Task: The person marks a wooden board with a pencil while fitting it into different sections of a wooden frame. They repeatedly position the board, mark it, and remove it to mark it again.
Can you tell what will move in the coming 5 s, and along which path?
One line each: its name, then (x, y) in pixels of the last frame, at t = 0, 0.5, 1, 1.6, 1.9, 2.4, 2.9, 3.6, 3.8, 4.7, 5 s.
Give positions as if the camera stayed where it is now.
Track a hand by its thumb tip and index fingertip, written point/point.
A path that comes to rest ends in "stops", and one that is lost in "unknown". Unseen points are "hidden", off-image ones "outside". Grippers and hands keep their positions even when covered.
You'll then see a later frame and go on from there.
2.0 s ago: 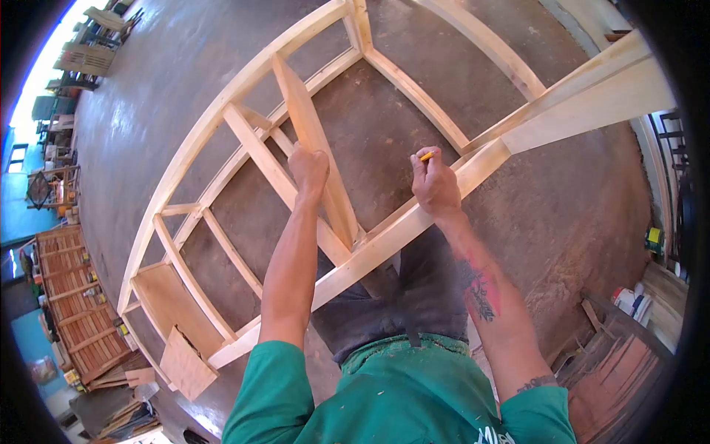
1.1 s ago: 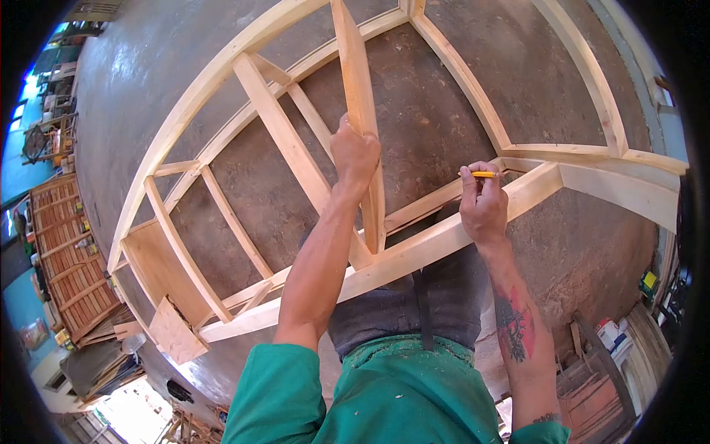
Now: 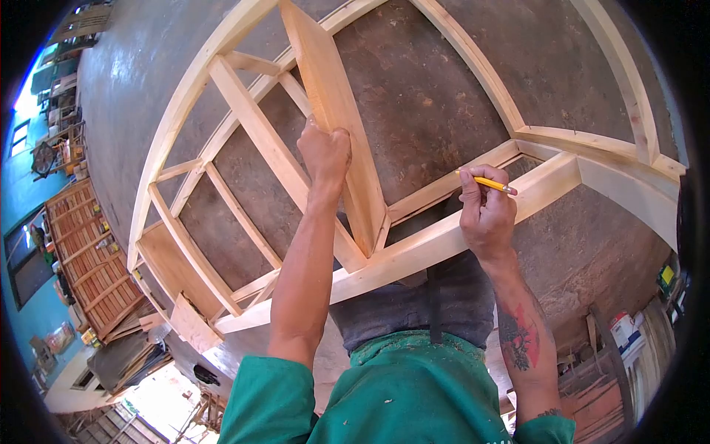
wide wooden board: (337, 117) (335, 124) (331, 117) (339, 117) (334, 120) (331, 120) (330, 119) (329, 120) (327, 124) (325, 139) (323, 137)
yellow pencil: (491, 184) (490, 189) (488, 193) (488, 195) (487, 193) (483, 188) (493, 300) (387, 180) (383, 182) stops
left hand: (335, 130)/(330, 118) (334, 135)/(324, 123) (332, 140)/(321, 126) (336, 137)/(323, 122) (331, 138)/(319, 124) (331, 138)/(311, 129) (336, 144)/(287, 116) (332, 142)/(295, 112) (335, 144)/(297, 115) (326, 146)/(299, 117) (323, 142)/(297, 118)
right hand: (464, 177)/(472, 171) (465, 183)/(475, 174) (463, 185)/(475, 176) (463, 186)/(472, 178) (463, 186)/(474, 177) (462, 183)/(471, 176) (489, 297)/(480, 290) (376, 180)/(377, 178) (372, 182)/(375, 174) (366, 186)/(369, 181) (365, 183)/(369, 180)

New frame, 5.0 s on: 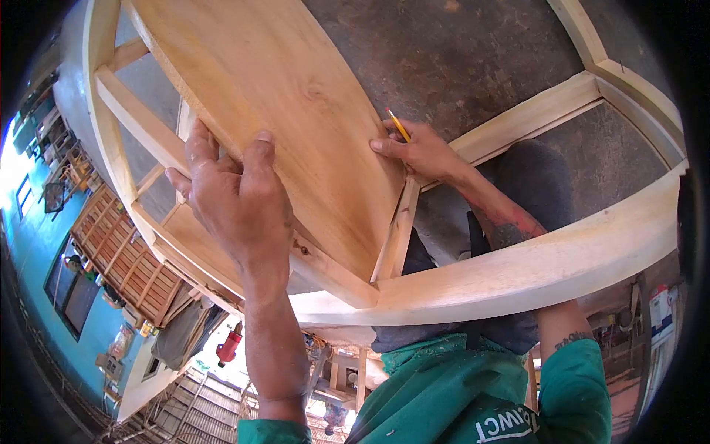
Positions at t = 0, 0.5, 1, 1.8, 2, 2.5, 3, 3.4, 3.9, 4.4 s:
wide wooden board: (282, 100) (284, 102) (282, 95) (256, 85) (255, 85) (278, 95) (294, 94) (290, 97) stops
yellow pencil: (399, 127) (400, 125) (401, 122) (388, 136) (387, 137) (399, 121) (403, 115) (408, 107) (400, 114) (403, 112)
left hand: (261, 133)/(209, 106) (253, 121)/(210, 109) (251, 119)/(244, 141) (252, 138)/(232, 134) (248, 137)/(215, 133) (246, 129)/(232, 126) (263, 115)/(240, 129) (253, 112)/(245, 141) (253, 111)/(250, 135) (248, 111)/(255, 136)
right hand: (372, 145)/(383, 130) (373, 142)/(382, 132) (375, 142)/(384, 129) (371, 152)/(374, 116) (372, 156)/(373, 120) (372, 139)/(373, 113) (369, 139)/(377, 109) (374, 128)/(384, 100) (368, 142)/(372, 110) (368, 140)/(372, 109)

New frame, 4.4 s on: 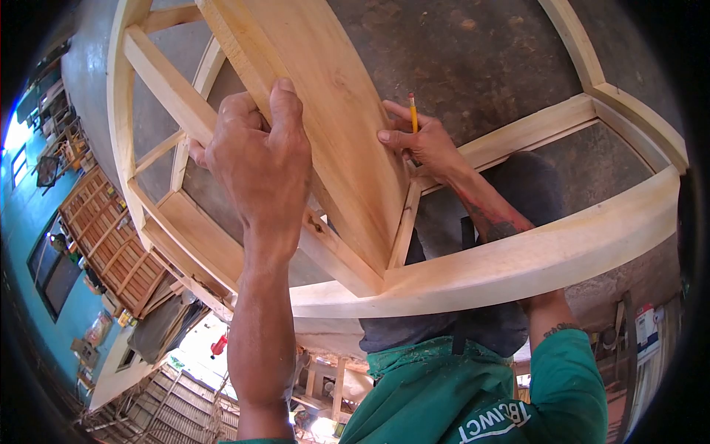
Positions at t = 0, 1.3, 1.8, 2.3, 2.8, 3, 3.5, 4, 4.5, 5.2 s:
wide wooden board: (314, 89) (310, 83) (301, 84) (302, 84) (306, 83) (312, 85) (285, 70) (285, 66) (287, 59) (283, 69)
yellow pencil: (414, 115) (402, 122) (403, 123) (404, 121) (400, 122) (398, 122) (396, 124) (394, 127) (415, 109) (401, 122)
left hand: (286, 83)/(283, 111) (281, 88)/(270, 116) (281, 90)/(264, 131) (282, 93)/(267, 128) (284, 86)/(267, 123) (287, 80)/(268, 121) (287, 90)/(269, 118) (288, 95)/(275, 120) (274, 98)/(266, 128) (270, 103)/(263, 130)
right hand: (380, 137)/(383, 110) (378, 135)/(377, 131) (376, 139)/(376, 121) (379, 133)/(383, 108) (378, 137)/(388, 110) (377, 133)/(380, 106) (376, 137)/(384, 108) (373, 147)/(385, 114) (384, 121)/(391, 101) (378, 134)/(380, 120)

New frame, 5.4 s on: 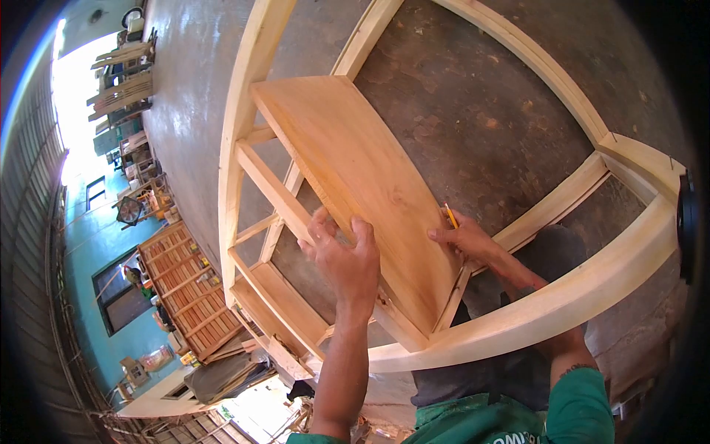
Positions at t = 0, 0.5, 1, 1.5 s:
left hand: (356, 218)/(338, 219) (296, 134)/(296, 159) (295, 130)/(293, 146) (297, 129)/(295, 160)
right hand: (431, 231)/(433, 221) (432, 232)/(435, 220) (435, 226)/(445, 206) (438, 218)/(445, 207)

